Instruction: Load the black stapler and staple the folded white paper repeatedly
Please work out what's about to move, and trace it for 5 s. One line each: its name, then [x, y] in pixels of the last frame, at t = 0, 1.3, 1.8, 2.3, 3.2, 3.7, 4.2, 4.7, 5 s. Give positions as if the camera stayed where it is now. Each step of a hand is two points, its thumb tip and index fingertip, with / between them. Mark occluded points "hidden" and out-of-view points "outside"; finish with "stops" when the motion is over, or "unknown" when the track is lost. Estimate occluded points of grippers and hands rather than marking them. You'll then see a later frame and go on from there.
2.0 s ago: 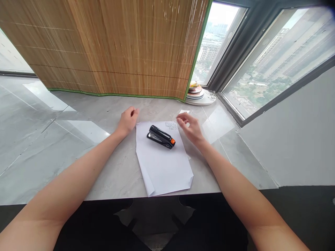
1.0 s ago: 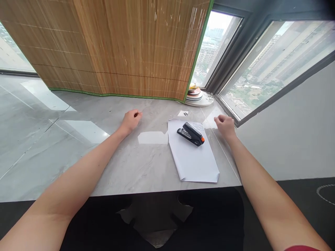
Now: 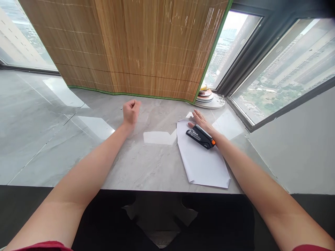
black stapler with orange button: [201, 137] [124, 131] [124, 131] [124, 131] [166, 130] [172, 125] [169, 131] stops
folded white paper: [202, 155] [125, 152] [125, 152] [125, 152] [169, 151] [172, 150] [171, 147] stops
left hand: [140, 102]/[132, 110] [63, 88]/[69, 104] [55, 89]/[70, 104] [66, 98]/[72, 107] [140, 110]/[140, 118] [156, 135]/[152, 127] [155, 135]/[154, 126] stops
right hand: [188, 123]/[190, 113] [181, 114]/[189, 118] [203, 117]/[209, 124] [185, 119]/[190, 127] [168, 135]/[165, 128] [173, 129]/[171, 121] [170, 135]/[165, 127] [172, 133]/[166, 125] [180, 124]/[176, 126]

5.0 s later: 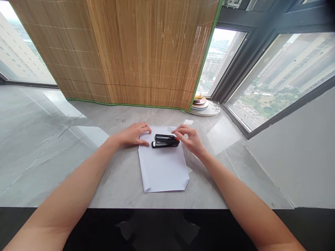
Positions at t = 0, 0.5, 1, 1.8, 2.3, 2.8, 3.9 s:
black stapler with orange button: [166, 141] [166, 141] [165, 141] [171, 130] [165, 145] stops
small strip of staples: hidden hidden hidden hidden [155, 127] [160, 129] [193, 122]
left hand: [150, 145]/[150, 136] [145, 148]/[150, 136] [143, 150]/[149, 135] [148, 125]/[152, 122] [156, 123]/[156, 123] [164, 131]/[164, 127] [124, 122]/[126, 121]
right hand: [174, 135]/[171, 136] [180, 136]/[186, 143] [167, 146]/[165, 140] [177, 132]/[170, 130] [165, 142]/[165, 136] [165, 141]/[157, 137] [194, 125]/[190, 125]

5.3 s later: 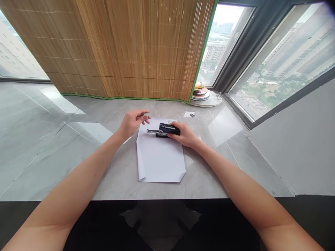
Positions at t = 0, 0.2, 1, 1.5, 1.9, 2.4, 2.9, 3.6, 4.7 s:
black stapler with orange button: [168, 130] [168, 130] [168, 131] [168, 130] [168, 131] [166, 134] [192, 118] [185, 125] [177, 127]
folded white paper: [160, 151] [160, 151] [160, 151] [160, 151] [160, 151] [160, 151] [159, 152] [161, 159] [163, 161]
small strip of staples: [143, 114] [153, 129] [151, 130] [150, 130] hidden hidden hidden hidden hidden
left hand: [150, 116]/[151, 114] [156, 128]/[157, 129] [155, 132]/[155, 133] [155, 133]/[155, 134] [149, 134]/[151, 134] [160, 138]/[158, 132] [153, 131]/[154, 125] [165, 141]/[171, 133] [169, 145]/[176, 135]
right hand: [168, 134]/[168, 130] [168, 135]/[168, 130] [169, 135]/[168, 131] [169, 135]/[168, 131] [169, 135]/[169, 131] [166, 139]/[165, 132] [192, 121]/[192, 116] [184, 129]/[180, 124] [175, 127]/[169, 125]

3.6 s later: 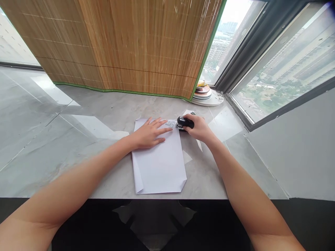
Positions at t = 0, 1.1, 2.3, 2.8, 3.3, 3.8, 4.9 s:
black stapler with orange button: [185, 123] [178, 125] [174, 126] [188, 120] [188, 120] [189, 120] [201, 143]
left hand: [164, 139]/[171, 130] [168, 143]/[176, 133] [168, 143]/[175, 134] [167, 143]/[172, 129] [167, 143]/[172, 129] [168, 143]/[172, 129] [131, 103]/[133, 110]
right hand: [184, 127]/[181, 122] [175, 125]/[169, 122] [173, 127]/[169, 127] [189, 118]/[185, 115] [190, 123]/[187, 114] [192, 124]/[187, 114] [208, 132]/[207, 132]

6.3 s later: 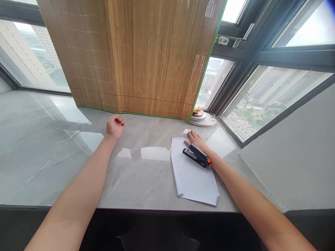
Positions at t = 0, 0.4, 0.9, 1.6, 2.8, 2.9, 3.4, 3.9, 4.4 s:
black stapler with orange button: [197, 155] [153, 151] [132, 151] [169, 153] [170, 151] stops
folded white paper: [194, 172] [146, 170] [125, 170] [162, 171] [167, 163] stops
left hand: [119, 115]/[116, 121] [74, 116]/[83, 126] [77, 114]/[86, 125] [143, 123]/[137, 129] [154, 142]/[151, 142] [154, 141]/[151, 141] [154, 141]/[152, 141] [153, 141]/[152, 140] [150, 136]/[152, 139]
right hand: [184, 141]/[187, 132] [143, 139]/[147, 130] [125, 140]/[119, 136] [161, 147]/[155, 145] [174, 153]/[173, 150] [175, 152]/[174, 148] [177, 150]/[175, 145] [181, 149]/[176, 147] [175, 146]/[173, 144]

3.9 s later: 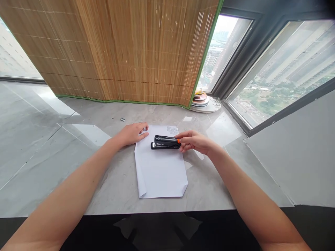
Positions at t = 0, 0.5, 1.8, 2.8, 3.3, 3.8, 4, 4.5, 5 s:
small strip of staples: hidden hidden hidden [158, 132] [163, 134] [165, 133] [177, 122] [191, 122] [191, 121]
small strip of staples: [122, 119] [122, 119] [122, 119] [122, 119] [122, 119] [125, 116] [137, 117] [143, 117] [144, 121]
left hand: [147, 134]/[146, 132] [143, 129]/[146, 131] [144, 119]/[147, 120] [161, 137]/[164, 124] [118, 126]/[122, 117] [127, 119]/[127, 119] [139, 119]/[138, 119] [145, 121]/[146, 117] [148, 124]/[145, 122]
right hand: [178, 143]/[173, 139] [171, 140]/[169, 136] [167, 145]/[166, 136] [165, 141]/[158, 132] [178, 131]/[168, 131] [171, 135]/[164, 136] [181, 127]/[177, 125] [194, 125]/[190, 124] [162, 149]/[157, 141]

